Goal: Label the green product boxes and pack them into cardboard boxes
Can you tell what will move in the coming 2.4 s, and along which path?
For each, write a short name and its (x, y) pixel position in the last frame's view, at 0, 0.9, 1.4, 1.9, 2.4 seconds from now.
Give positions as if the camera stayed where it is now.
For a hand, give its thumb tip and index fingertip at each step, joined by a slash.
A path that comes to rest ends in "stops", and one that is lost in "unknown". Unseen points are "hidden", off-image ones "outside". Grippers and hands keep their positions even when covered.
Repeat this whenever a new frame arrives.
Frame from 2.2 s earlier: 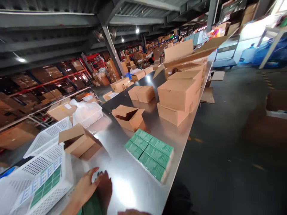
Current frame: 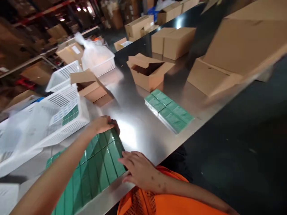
pair of green product boxes: (162, 110) (126, 137) (122, 137) (127, 141) (127, 141)
pair of green product boxes: (170, 105) (170, 105) (170, 105) (173, 108) (165, 113)
left hand: (115, 123)/(114, 121) (123, 114)/(120, 117) (118, 117)/(116, 119) (159, 93)/(154, 92) (153, 97)/(149, 96)
right hand: (123, 181)/(120, 162) (145, 153)/(136, 152) (130, 169)/(126, 156) (184, 126)/(180, 119) (174, 131)/(170, 123)

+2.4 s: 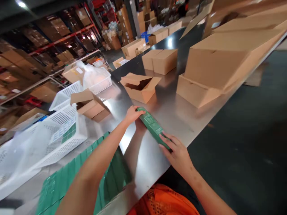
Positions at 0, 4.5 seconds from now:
pair of green product boxes: (153, 127) (143, 122)
left hand: (143, 111)/(141, 110) (23, 210)/(17, 214)

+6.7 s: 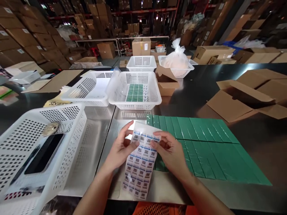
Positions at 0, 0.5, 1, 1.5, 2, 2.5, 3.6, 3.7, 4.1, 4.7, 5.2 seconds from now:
sheet of QR code labels: (141, 161) (141, 169) (128, 161) (124, 152) (134, 160) (143, 163) (145, 173) (144, 176) (145, 177) (157, 182) (161, 196)
QR code sticker: (156, 140) (153, 147) (162, 134) (150, 146) hidden hidden (150, 146) stops
QR code sticker: hidden hidden hidden (129, 130) (142, 140) (165, 132) hidden hidden (157, 147) stops
QR code sticker: hidden hidden hidden (123, 130) (136, 138) (138, 138) (145, 153) (150, 152) (166, 148) stops
QR code sticker: hidden hidden hidden hidden hidden hidden (138, 152) (139, 152) (140, 153) (154, 158) (176, 149)
left hand: (137, 142)/(134, 126) (138, 146)/(135, 143) (128, 134)/(123, 134) (122, 130)/(118, 129) (134, 138)/(129, 139) (135, 141)/(132, 140) (140, 151)/(138, 155) (139, 151)/(137, 156) (140, 153)/(138, 158) (151, 162)/(147, 172) (153, 178)/(147, 193)
right hand: (151, 142)/(153, 137) (151, 145)/(150, 142) (160, 136)/(161, 137) (149, 142)/(155, 132) (151, 137)/(151, 134) (167, 132)/(169, 134) (150, 151)/(149, 152) (157, 146)/(156, 148) (165, 144)/(168, 133) (159, 155)/(159, 155) (175, 147)/(174, 135)

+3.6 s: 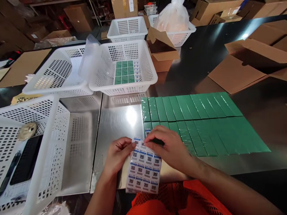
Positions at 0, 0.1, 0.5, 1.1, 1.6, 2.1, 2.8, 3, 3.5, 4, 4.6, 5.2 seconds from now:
sheet of QR code labels: (145, 167) (144, 168) (146, 169) (159, 175) (164, 185) (164, 177) (177, 170) (172, 170) (175, 173) (196, 174) (190, 180) (195, 174)
QR code sticker: (143, 144) (148, 145) (166, 132) stops
QR code sticker: (135, 143) (136, 142) (138, 143) (153, 149) (177, 134) (175, 133) stops
QR code sticker: hidden hidden hidden hidden (178, 173) (176, 164) (206, 148) (191, 131) (181, 132) (185, 134) stops
QR code sticker: hidden hidden hidden hidden (170, 172) (168, 164) (173, 152) (172, 156) (175, 160) (192, 161) (198, 130) (193, 132)
QR code sticker: hidden hidden hidden hidden (162, 171) (160, 165) (165, 152) (163, 157) (167, 160) (177, 160) (180, 164) (184, 161)
QR code sticker: hidden hidden hidden hidden (156, 171) (154, 167) (161, 154) (158, 158) (162, 160) (173, 159) (175, 164) (180, 161)
left hand: (137, 143)/(136, 146) (136, 143)/(134, 147) (137, 145)/(136, 149) (150, 153)/(147, 163) (154, 169)/(149, 183) (152, 166)/(149, 179) (162, 156)/(157, 173) (160, 159)/(157, 173) (164, 162)/(162, 172) (175, 159)/(170, 174) (176, 164)/(170, 180) (181, 161)/(178, 176)
right hand: (148, 143)/(147, 144) (156, 137)/(156, 140) (165, 130)/(167, 116) (160, 146)/(159, 145) (177, 132)/(175, 118) (174, 136)/(176, 125) (212, 147)/(215, 148) (194, 130)/(191, 119) (182, 132)/(185, 119) (202, 159)/(200, 161) (200, 127)/(199, 118) (197, 143)/(194, 134)

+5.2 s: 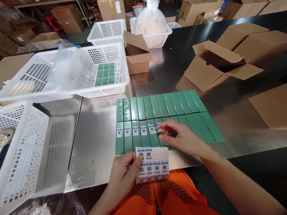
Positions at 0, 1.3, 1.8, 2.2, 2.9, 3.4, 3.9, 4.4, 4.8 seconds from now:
sheet of QR code labels: (152, 164) (166, 168) (184, 173) (191, 175) (175, 174) (170, 163) (176, 177) (174, 179) (175, 176)
QR code sticker: (148, 154) (168, 127) stops
QR code sticker: (140, 154) (153, 156) (173, 163) (178, 157) (177, 125) stops
QR code sticker: hidden hidden hidden hidden hidden (182, 155) (200, 142) (185, 124) (186, 125)
QR code sticker: hidden hidden hidden hidden hidden (174, 155) (174, 148) (171, 152) (175, 152)
QR code sticker: hidden hidden hidden hidden hidden (166, 155) (169, 149) (165, 153) (169, 153)
QR code sticker: hidden hidden hidden hidden hidden (157, 155) (161, 150) (158, 153) (161, 154)
left hand: (141, 154)/(139, 167) (153, 157)/(150, 171) (171, 169)/(167, 182) (176, 166)/(171, 177) (167, 173)/(163, 180) (161, 161)/(159, 168) (168, 159)/(157, 175) (165, 162)/(154, 179) (167, 161)/(162, 177)
right hand: (156, 136)/(157, 129) (162, 150)/(161, 140) (177, 163)/(170, 151) (185, 149)/(184, 151) (175, 125)/(176, 110) (189, 159)/(182, 138) (204, 138)/(205, 140) (183, 123)/(186, 111) (185, 130)/(185, 125)

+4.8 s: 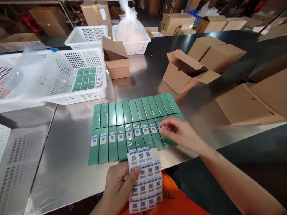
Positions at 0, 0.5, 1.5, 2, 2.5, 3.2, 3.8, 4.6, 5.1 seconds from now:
sheet of QR code labels: (145, 179) (151, 180) (157, 181) (157, 181) (158, 181) (166, 180) (164, 179) (109, 164) (53, 166)
QR code sticker: (148, 154) (174, 127) (168, 124) (168, 124) (168, 124) (168, 124) (168, 124) (168, 124) hidden
QR code sticker: (141, 156) (146, 154) (155, 156) (181, 116) (176, 122) stops
QR code sticker: (134, 158) (139, 155) (147, 157) (146, 157) (148, 156) (182, 118) (183, 120) (181, 118) (181, 118)
QR code sticker: hidden hidden hidden hidden hidden hidden hidden (129, 140) (91, 109)
left hand: (138, 165)/(134, 182) (143, 163)/(136, 181) (150, 165)/(143, 180) (149, 168)/(142, 183) (151, 167)/(144, 181) (163, 187)/(153, 197) (159, 184)/(152, 194) (101, 154)/(102, 143) (40, 137)/(48, 142)
right hand: (158, 131)/(159, 127) (176, 127)/(177, 127) (157, 153)/(156, 151) (179, 115)/(181, 111) (174, 122)/(177, 111) (183, 118)/(184, 118) (180, 119)/(183, 108) (127, 141)/(126, 132) (88, 109)/(93, 103)

